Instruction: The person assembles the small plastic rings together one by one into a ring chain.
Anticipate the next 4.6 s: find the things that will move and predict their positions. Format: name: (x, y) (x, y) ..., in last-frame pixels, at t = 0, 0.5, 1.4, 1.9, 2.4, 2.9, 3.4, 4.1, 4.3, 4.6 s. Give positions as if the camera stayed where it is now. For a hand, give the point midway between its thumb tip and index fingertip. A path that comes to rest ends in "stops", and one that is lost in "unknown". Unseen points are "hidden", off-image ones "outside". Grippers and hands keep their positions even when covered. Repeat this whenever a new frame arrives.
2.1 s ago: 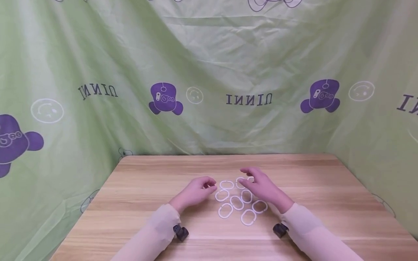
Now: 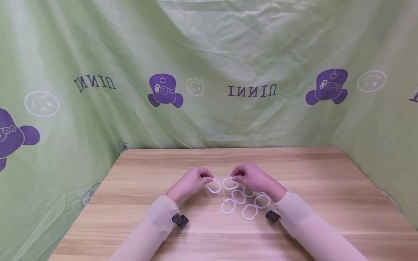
white plastic ring: (213, 186) (219, 186) (223, 189) (227, 187) (230, 188) stops
white plastic ring: (231, 183) (228, 190) (227, 191) (226, 182) (227, 177) stops
white plastic ring: (261, 187) (261, 187) (261, 187) (261, 187) (261, 187) (261, 187) (261, 187) (259, 192) (257, 185) (249, 180)
left hand: (214, 181) (218, 182) (222, 186) (221, 182) stops
right hand: (232, 179) (231, 187) (229, 186) (231, 178) (236, 173) (260, 167) (258, 182) (258, 186) (257, 180) (251, 174)

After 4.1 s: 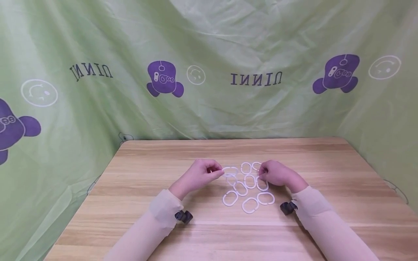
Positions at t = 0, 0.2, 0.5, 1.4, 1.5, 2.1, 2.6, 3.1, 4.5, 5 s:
white plastic ring: (231, 181) (231, 180) (232, 180) (231, 183) (231, 183) (231, 184) hidden hidden (214, 187) (215, 187)
white plastic ring: (231, 172) (229, 171) (229, 170) (230, 172) (230, 172) (233, 175) (233, 180) (230, 176) (212, 176) (213, 177)
white plastic ring: (262, 183) (259, 177) (252, 172) (238, 172) (238, 171) (237, 170) (234, 168) (233, 162) (216, 164) (216, 166)
left hand: (223, 174) (223, 173) (223, 173) (224, 175) (224, 176) (226, 178) (228, 177) (228, 170) (208, 166) (209, 167)
right hand: (261, 178) (260, 171) (253, 166) (239, 165) (238, 165) (238, 163) (237, 162) (239, 158) (256, 163) (256, 165)

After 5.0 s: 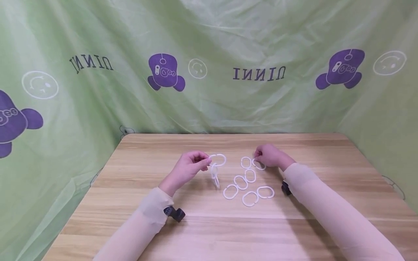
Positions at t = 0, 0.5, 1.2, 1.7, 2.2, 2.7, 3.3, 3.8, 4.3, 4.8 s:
white plastic ring: (216, 181) (219, 181) (223, 181) (229, 186) (229, 187) (232, 191) (231, 186) (225, 184) stops
white plastic ring: (214, 172) (216, 172) (221, 173) (227, 177) (228, 178) hidden hidden (221, 178) stops
white plastic ring: (217, 160) (220, 161) (225, 164) (230, 166) (231, 166) (234, 175) (233, 172) (222, 169) stops
white plastic ring: (259, 164) (258, 159) (239, 161) (236, 162) (235, 163) (234, 160) (231, 156) (226, 157) (224, 157) (224, 159)
left hand: (210, 162) (213, 163) (218, 164) (223, 166) (224, 167) (226, 171) (227, 167) (220, 157) (217, 158) (217, 160)
right hand: (257, 160) (258, 153) (241, 155) (238, 156) (238, 157) (237, 154) (235, 152) (235, 162) (245, 158) (250, 170)

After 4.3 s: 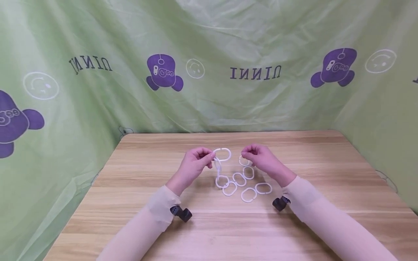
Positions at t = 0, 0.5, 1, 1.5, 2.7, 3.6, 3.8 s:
white plastic ring: (222, 154) (223, 157) (223, 159) (223, 160) (230, 170) stops
white plastic ring: (248, 173) (248, 173) (250, 175) (248, 170) (237, 168) stops
left hand: (215, 156) (216, 158) (216, 160) (216, 160) (223, 170) stops
right hand: (243, 155) (248, 167) (249, 170) (250, 164) (238, 161) stops

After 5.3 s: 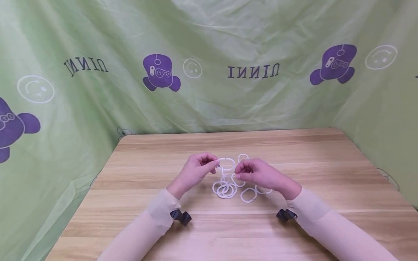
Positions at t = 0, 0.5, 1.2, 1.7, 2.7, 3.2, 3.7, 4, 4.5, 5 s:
white plastic ring: (223, 173) (221, 173) (221, 174) hidden hidden hidden hidden hidden (204, 161) (198, 157)
white plastic ring: (226, 164) (224, 163) (223, 165) (228, 169) (230, 171) (232, 174) (228, 174) (223, 173) (202, 156) hidden
white plastic ring: (249, 195) (247, 195) (246, 195) (238, 175) (236, 165) (233, 163) (229, 162) (225, 161) (208, 149) (200, 146)
left hand: (219, 164) (216, 163) (217, 166) (221, 170) (224, 173) (226, 176) (225, 170) (219, 164) (201, 151) (193, 149)
right hand: (237, 178) (245, 198) (242, 191) (238, 169) (237, 159) (235, 157) (233, 157) (232, 162) (235, 169) (233, 182)

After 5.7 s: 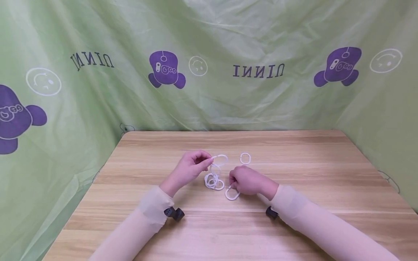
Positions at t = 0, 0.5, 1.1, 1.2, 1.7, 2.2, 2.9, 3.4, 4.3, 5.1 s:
white plastic ring: (219, 162) (225, 167) (228, 174) (229, 176) (230, 179) (232, 182) (230, 173) hidden hidden hidden
white plastic ring: (233, 192) (235, 185) (237, 180) (237, 180) (237, 182) (235, 182) (232, 166) (227, 167) stops
left hand: (212, 162) (218, 168) (222, 175) (223, 176) (225, 181) (227, 184) (225, 176) (220, 167) stops
right hand: (234, 187) (235, 179) (236, 173) (236, 173) (235, 174) (233, 175) (233, 163) (233, 166) (236, 176) (240, 177)

